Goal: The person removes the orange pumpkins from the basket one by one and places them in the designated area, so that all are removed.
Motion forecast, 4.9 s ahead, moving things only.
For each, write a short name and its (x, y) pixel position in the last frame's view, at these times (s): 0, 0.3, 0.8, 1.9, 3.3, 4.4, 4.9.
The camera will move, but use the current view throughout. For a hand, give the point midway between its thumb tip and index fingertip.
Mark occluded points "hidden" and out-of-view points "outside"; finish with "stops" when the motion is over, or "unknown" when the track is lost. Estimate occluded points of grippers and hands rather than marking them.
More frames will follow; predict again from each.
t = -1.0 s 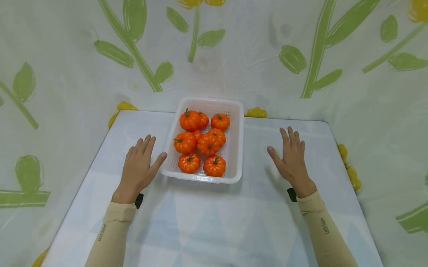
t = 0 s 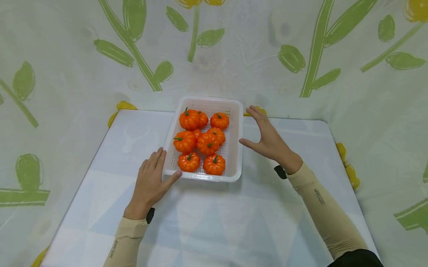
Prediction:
small orange pumpkin: (207, 143) (207, 143) (207, 143) (207, 144) (216, 135) (250, 114) (259, 121)
right hand: (242, 126) (228, 128) (212, 141) (203, 149) (212, 136) (249, 114) (257, 120)

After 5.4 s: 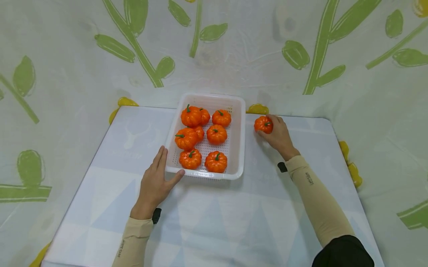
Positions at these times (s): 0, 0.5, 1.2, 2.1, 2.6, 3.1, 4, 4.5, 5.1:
right hand: (262, 123) (260, 124) (262, 124) (262, 125) (264, 120) (249, 103) (199, 112) (183, 129) (180, 138)

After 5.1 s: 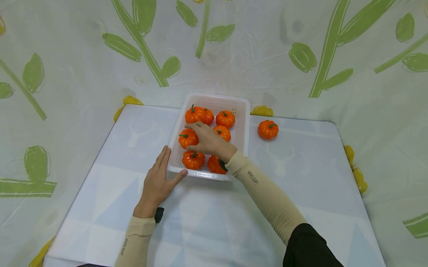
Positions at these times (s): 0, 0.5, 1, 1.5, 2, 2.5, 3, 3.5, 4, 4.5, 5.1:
small orange pumpkin: (189, 139) (189, 139) (190, 139) (191, 137) (196, 132) (204, 126) (217, 121) (234, 119) (252, 118) (269, 120) (291, 120)
right hand: (184, 138) (184, 140) (185, 139) (186, 138) (192, 132) (202, 127) (215, 121) (232, 119) (250, 119) (269, 120) (291, 119)

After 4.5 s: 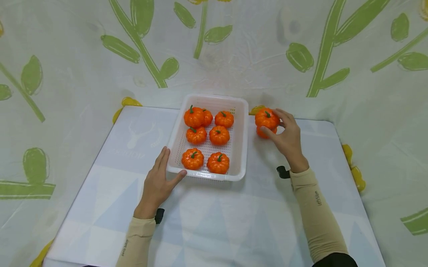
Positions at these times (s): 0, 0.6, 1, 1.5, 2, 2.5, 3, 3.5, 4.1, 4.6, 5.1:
small orange pumpkin: (267, 119) (289, 119) (294, 123) (292, 129) (289, 131) stops
right hand: (267, 119) (289, 119) (294, 121) (293, 127) (291, 129) (289, 131) (289, 132) (289, 131) (286, 121) (265, 109) (240, 98)

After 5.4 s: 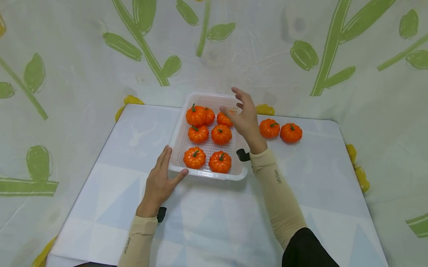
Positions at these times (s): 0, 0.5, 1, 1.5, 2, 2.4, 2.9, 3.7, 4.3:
small orange pumpkin: (196, 116) (196, 116) (196, 116) (195, 116) (194, 116) (197, 111) (208, 105) (261, 117) (282, 139)
right hand: (225, 98) (201, 105) (194, 110) (192, 113) (192, 113) (194, 109) (205, 104) (260, 117) (282, 139)

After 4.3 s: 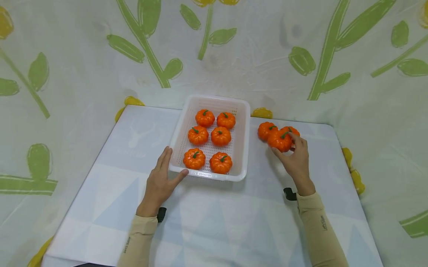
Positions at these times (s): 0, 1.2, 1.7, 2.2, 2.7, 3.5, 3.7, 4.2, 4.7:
small orange pumpkin: (280, 140) (276, 148) stops
right hand: (280, 141) (279, 149) (279, 147) (280, 138) (258, 136) (222, 146) (217, 153) (214, 165) (214, 166)

